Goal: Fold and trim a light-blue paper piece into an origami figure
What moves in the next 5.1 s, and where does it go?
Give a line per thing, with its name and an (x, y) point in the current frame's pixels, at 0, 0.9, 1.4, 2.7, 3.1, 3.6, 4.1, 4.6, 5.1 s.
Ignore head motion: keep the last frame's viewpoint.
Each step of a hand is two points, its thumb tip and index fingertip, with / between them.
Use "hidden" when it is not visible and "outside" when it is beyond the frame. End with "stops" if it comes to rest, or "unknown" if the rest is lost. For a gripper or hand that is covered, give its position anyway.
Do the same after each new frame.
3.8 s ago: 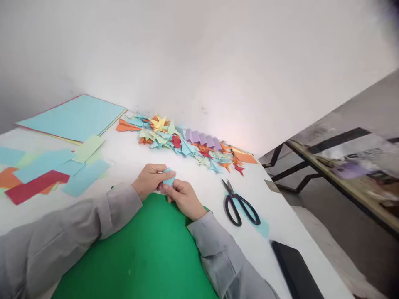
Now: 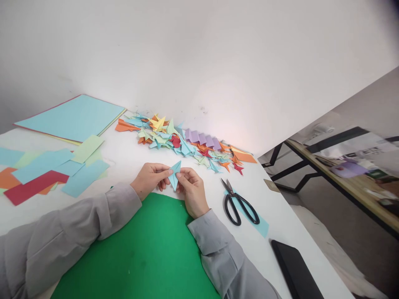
light-blue folded origami paper: (175, 175) (176, 175) (177, 174) (172, 178) (175, 178) (175, 185) (174, 185) (175, 188) (180, 183)
left hand: (177, 172)/(175, 175) (174, 175)/(177, 170) (175, 177)/(175, 171) (178, 173)/(173, 173) (178, 178)/(172, 173) (180, 183)/(177, 172) (179, 188)/(178, 176) (180, 191)/(180, 176) (178, 194)/(175, 186)
right hand: (177, 173)/(178, 171) (182, 168)/(180, 177) (178, 170)/(180, 175) (171, 175)/(176, 185) (174, 174)/(179, 184) (176, 173)/(181, 182) (179, 171)/(180, 179) (180, 171)/(182, 180) (187, 167)/(187, 176)

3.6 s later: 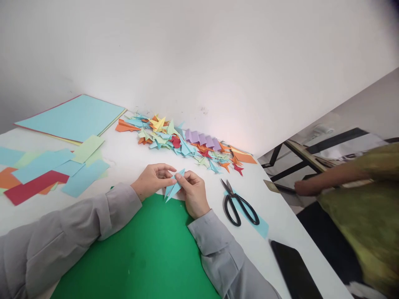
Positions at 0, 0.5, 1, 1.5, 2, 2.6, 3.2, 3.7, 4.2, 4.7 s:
light-blue folded origami paper: (175, 185) (174, 185) (175, 189) (180, 183) (177, 171) (175, 174) (176, 177) (173, 183) (171, 174) (171, 174)
left hand: (180, 183)/(177, 173) (179, 189)/(178, 176) (180, 191)/(180, 177) (178, 194)/(175, 186) (181, 187)/(173, 182) (178, 192)/(175, 182) (180, 172)/(174, 177) (178, 175)/(172, 173) (171, 166)/(168, 161) (174, 170)/(176, 166)
right hand: (176, 173)/(181, 182) (179, 172)/(180, 180) (180, 172)/(182, 181) (187, 168)/(187, 177) (178, 172)/(180, 184) (177, 172)/(179, 187) (177, 172)/(184, 186) (173, 181)/(179, 187) (176, 173)/(177, 178) (175, 173)/(175, 176)

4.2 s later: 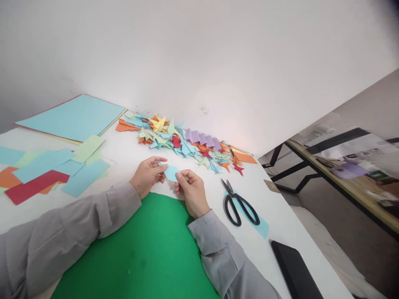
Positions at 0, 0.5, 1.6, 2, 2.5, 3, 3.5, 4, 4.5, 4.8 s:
left hand: (171, 165)/(168, 160) (174, 169)/(176, 165) (172, 168)/(170, 162) (174, 175)/(173, 164) (174, 177)/(174, 165) (174, 175)/(172, 170) (174, 177)/(175, 169) (174, 177)/(175, 171) stops
right hand: (176, 172)/(177, 177) (175, 172)/(175, 176) (182, 170)/(183, 171) (175, 176)/(173, 172) (175, 174)/(173, 172) (173, 175)/(174, 173) (171, 176)/(173, 174) (175, 173)/(175, 176) (175, 172)/(181, 178) (177, 172)/(181, 177)

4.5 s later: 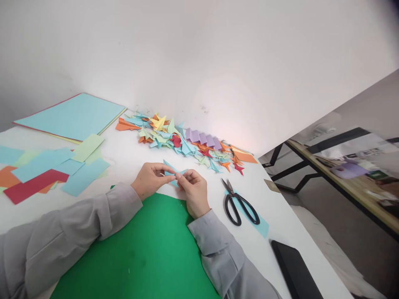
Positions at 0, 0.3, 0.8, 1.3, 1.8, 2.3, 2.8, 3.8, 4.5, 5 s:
light-blue folded origami paper: (173, 174) (173, 175) (172, 176) (173, 178) (172, 177) (172, 177) (172, 178) (172, 178) (172, 181) (173, 183)
right hand: (176, 172)/(181, 178) (178, 172)/(181, 177) (177, 172)/(181, 176) (177, 172)/(181, 176) (174, 174)/(177, 179) (174, 173)/(177, 183) (175, 173)/(178, 182) (174, 174)/(177, 185) (173, 176)/(178, 188) (173, 175)/(177, 190)

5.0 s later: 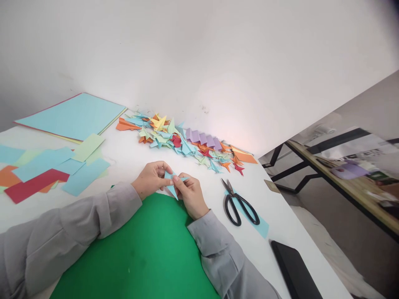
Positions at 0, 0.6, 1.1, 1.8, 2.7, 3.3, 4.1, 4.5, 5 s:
light-blue folded origami paper: (173, 183) (174, 182) (173, 184) (178, 176) (179, 175) (182, 176) (178, 178) stops
left hand: (177, 183)/(170, 174) (177, 177)/(173, 173) (176, 175)/(175, 174) (176, 178)/(178, 174) (175, 175)/(175, 168) (172, 178)/(183, 171) (178, 172)/(172, 176) (179, 174)/(169, 173) (181, 174)/(169, 172)
right hand: (173, 175)/(177, 189) (177, 171)/(177, 188) (172, 173)/(177, 190) (178, 169)/(176, 185) (173, 174)/(173, 176) (182, 170)/(183, 177) (176, 174)/(177, 178) (175, 175)/(176, 178) (174, 174)/(175, 181)

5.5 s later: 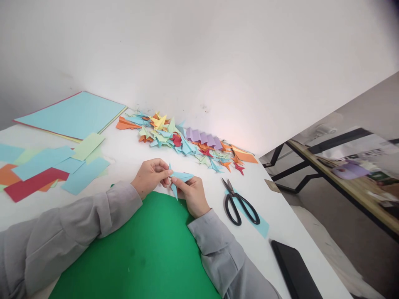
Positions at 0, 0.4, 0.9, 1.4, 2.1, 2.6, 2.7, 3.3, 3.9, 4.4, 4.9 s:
left hand: (179, 172)/(169, 171) (178, 169)/(170, 171) (177, 170)/(169, 173) (181, 178)/(169, 172) (179, 179)/(171, 169) (175, 177)/(170, 169) (177, 177)/(170, 169) (179, 180)/(175, 173) (181, 176)/(173, 170) stops
right hand: (172, 177)/(175, 186) (172, 176)/(172, 186) (170, 178)/(172, 186) (172, 179)/(172, 186) (174, 178)/(175, 187) (172, 178)/(174, 184) (173, 178)/(174, 183) (175, 180)/(175, 188) (180, 172)/(177, 182) (174, 178)/(177, 184) (173, 180)/(174, 186)

